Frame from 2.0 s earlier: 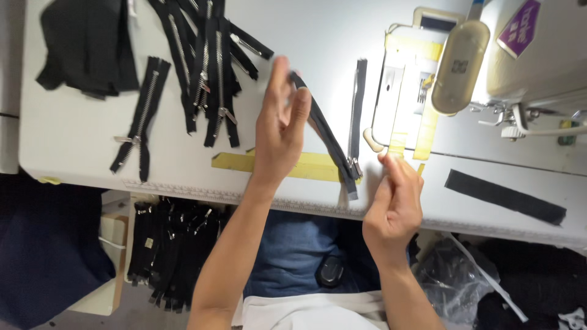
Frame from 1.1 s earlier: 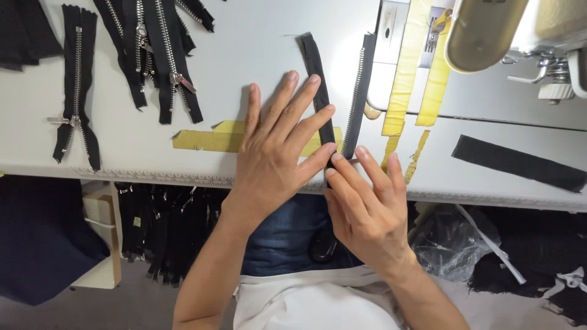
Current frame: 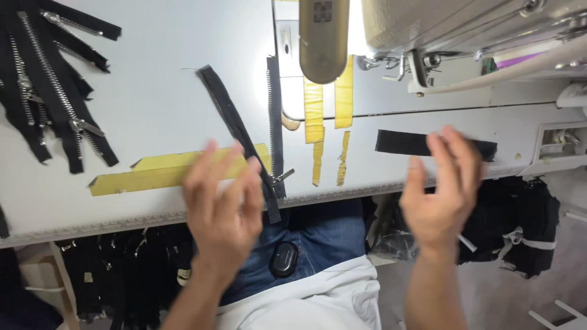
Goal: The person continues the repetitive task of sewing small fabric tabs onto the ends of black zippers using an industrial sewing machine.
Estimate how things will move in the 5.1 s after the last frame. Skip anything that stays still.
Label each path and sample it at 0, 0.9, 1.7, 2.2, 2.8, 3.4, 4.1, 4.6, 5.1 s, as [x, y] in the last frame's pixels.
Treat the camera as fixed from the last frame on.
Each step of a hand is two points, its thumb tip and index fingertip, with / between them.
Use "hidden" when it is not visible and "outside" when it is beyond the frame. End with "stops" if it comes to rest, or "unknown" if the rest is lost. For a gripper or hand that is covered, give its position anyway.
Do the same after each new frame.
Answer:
black fabric strip: [431, 146] [290, 276] [287, 187] [305, 186] [294, 189] [349, 183] [303, 201] [293, 227] [321, 229]
left hand: [256, 175]/[254, 164] [273, 281]/[280, 267] [225, 203]/[243, 187] [222, 204]/[244, 194] [221, 194]/[212, 166] [305, 166]/[311, 154] [358, 214]/[355, 173] [308, 221]/[320, 217] [325, 231]/[337, 236]
right hand: [420, 155]/[433, 137] [307, 292]/[317, 278] [358, 179]/[352, 166] [378, 184]/[375, 181] [361, 195]/[372, 196] [398, 212]/[410, 200] [360, 196]/[381, 158] [329, 197]/[333, 163] [335, 214]/[331, 223]

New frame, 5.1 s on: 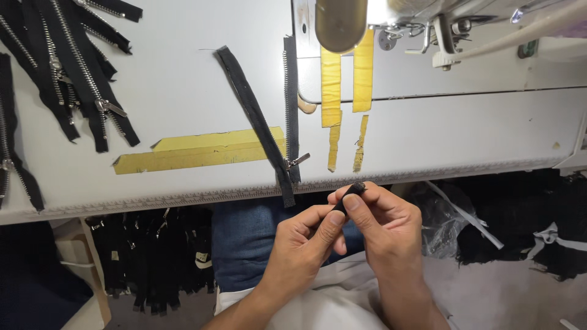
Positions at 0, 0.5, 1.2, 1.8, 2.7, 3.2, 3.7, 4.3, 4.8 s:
black fabric strip: [334, 215] [336, 213] [355, 198] [363, 198] [384, 139] [384, 137] [378, 138] [373, 138] [374, 157]
left hand: [338, 216]/[350, 222] [342, 218]/[352, 209] [341, 236]/[356, 232] [339, 234]/[353, 251] [339, 139]/[316, 167] [353, 142]/[359, 144] [389, 161]/[384, 132] [337, 160]/[318, 138] [447, 154]/[459, 116]
right hand: [349, 199]/[344, 208] [354, 198]/[342, 196] [384, 148]/[375, 158] [399, 145]/[387, 149] [440, 130]/[450, 130] [450, 126]/[444, 126] [432, 179]/[406, 128] [454, 162]/[440, 121] [456, 137]/[455, 128]

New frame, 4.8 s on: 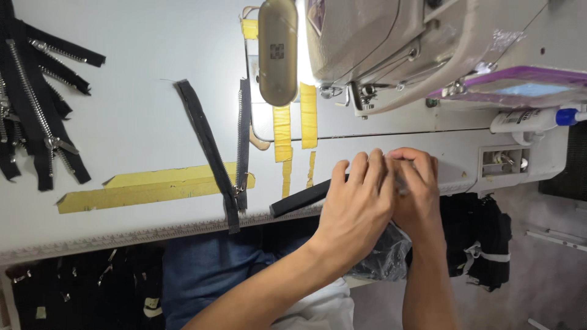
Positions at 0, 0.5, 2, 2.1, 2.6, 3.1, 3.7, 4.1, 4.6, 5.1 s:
black fabric strip: [323, 190] [330, 218] [292, 253] [292, 254] [293, 258] [294, 262] [296, 258] [296, 258] [304, 265] [299, 251]
green thread snips: hidden hidden [346, 256] [345, 257] [348, 257] [350, 260] [359, 249] [355, 258] [355, 260] [396, 185]
left hand: [379, 186]/[384, 155] [334, 198]/[342, 204] [311, 249]/[316, 248] [311, 251]/[318, 246] [314, 252]/[321, 248] [316, 258]/[323, 252] [315, 254]/[319, 252] [315, 254]/[319, 252] [325, 263]/[329, 259] [314, 242]/[319, 239]
right hand: [387, 171]/[386, 164] [416, 104]/[422, 120] [328, 255]/[323, 249] [326, 257]/[323, 254] [327, 255]/[325, 257] [329, 256]/[328, 267] [340, 257]/[338, 225] [341, 258]/[334, 248] [341, 260]/[339, 255] [387, 174]/[396, 169]

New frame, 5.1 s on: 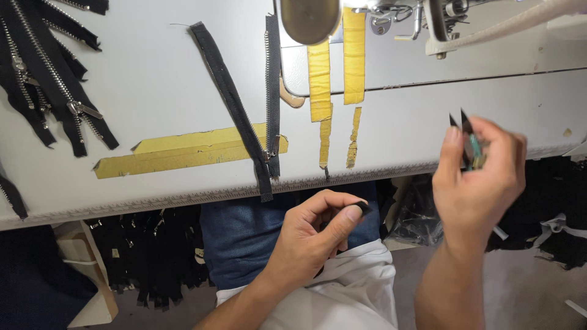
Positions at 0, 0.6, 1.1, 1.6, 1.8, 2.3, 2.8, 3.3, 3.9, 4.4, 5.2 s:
black fabric strip: [339, 220] [345, 205] [333, 226] [349, 245] [337, 243] [336, 242] [340, 244] [344, 225] [348, 227] [351, 222] [350, 230]
green thread snips: [470, 144] [471, 120] stops
left hand: [357, 212]/[363, 208] [344, 207]/[355, 180] [344, 232]/[337, 198] [340, 246]/[345, 230] [330, 232]/[339, 219] [333, 230]/[341, 217] [332, 239]/[348, 225] [333, 228]/[342, 214] [338, 230]/[338, 228] [340, 231]/[334, 218] [346, 239]/[343, 229]
right hand: [459, 129]/[473, 123] [361, 204]/[366, 183] [353, 225]/[360, 218] [365, 252]/[367, 224] [357, 236]/[354, 220] [363, 226]/[356, 218] [351, 223]/[359, 219] [355, 222]/[364, 219] [363, 228]/[359, 225] [362, 222]/[370, 219] [366, 245]/[366, 224]

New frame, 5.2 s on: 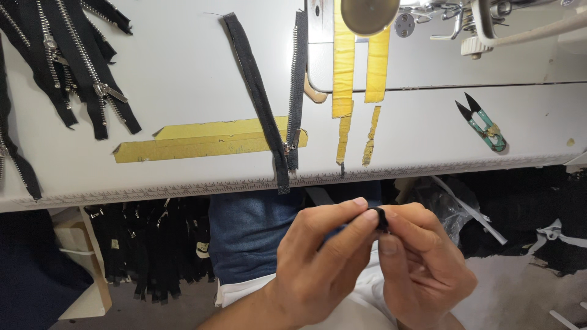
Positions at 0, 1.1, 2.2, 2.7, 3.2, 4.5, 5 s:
black fabric strip: [374, 220] [358, 224] [362, 230] [366, 226] [379, 215] [334, 176] [297, 96]
left hand: [371, 228]/[371, 217] [378, 230]/[380, 214] [382, 225]/[385, 227] [383, 220]/[389, 219] [380, 225]/[388, 210] [336, 214]/[340, 196] [297, 152]/[282, 177]
right hand: [387, 236]/[388, 216] [406, 206]/[401, 202] [406, 196]/[373, 201] [480, 204]/[391, 182] [426, 184]/[413, 179] [352, 109]/[352, 97] [303, 20]/[303, 8]

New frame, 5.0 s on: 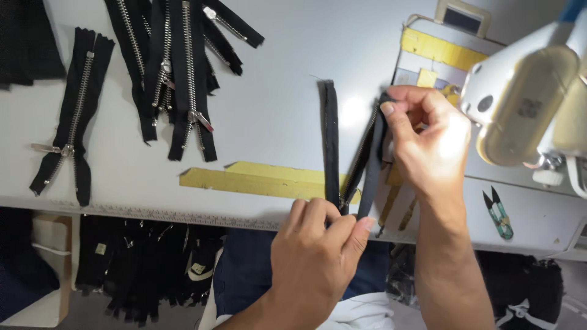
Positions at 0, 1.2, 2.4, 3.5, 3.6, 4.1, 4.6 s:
black open zipper with metal teeth: [333, 165] [352, 192] [376, 216] [349, 212] [349, 212] [351, 211] [349, 216]
black fabric strip: [373, 167] [423, 211] [426, 206] [435, 215] [435, 218] [442, 230] [443, 242]
left hand: [369, 220]/[346, 237] [442, 249]/[427, 206] [436, 210]/[440, 210] [438, 210]/[437, 196] [437, 212]/[439, 199] [443, 229]/[449, 216] [444, 240]/[446, 235]
right hand: [390, 104]/[390, 93] [448, 195]/[455, 194] [439, 195]/[444, 190] [450, 206]/[452, 199] [451, 209]/[452, 202] [452, 222]/[456, 220] [452, 240]/[456, 234]

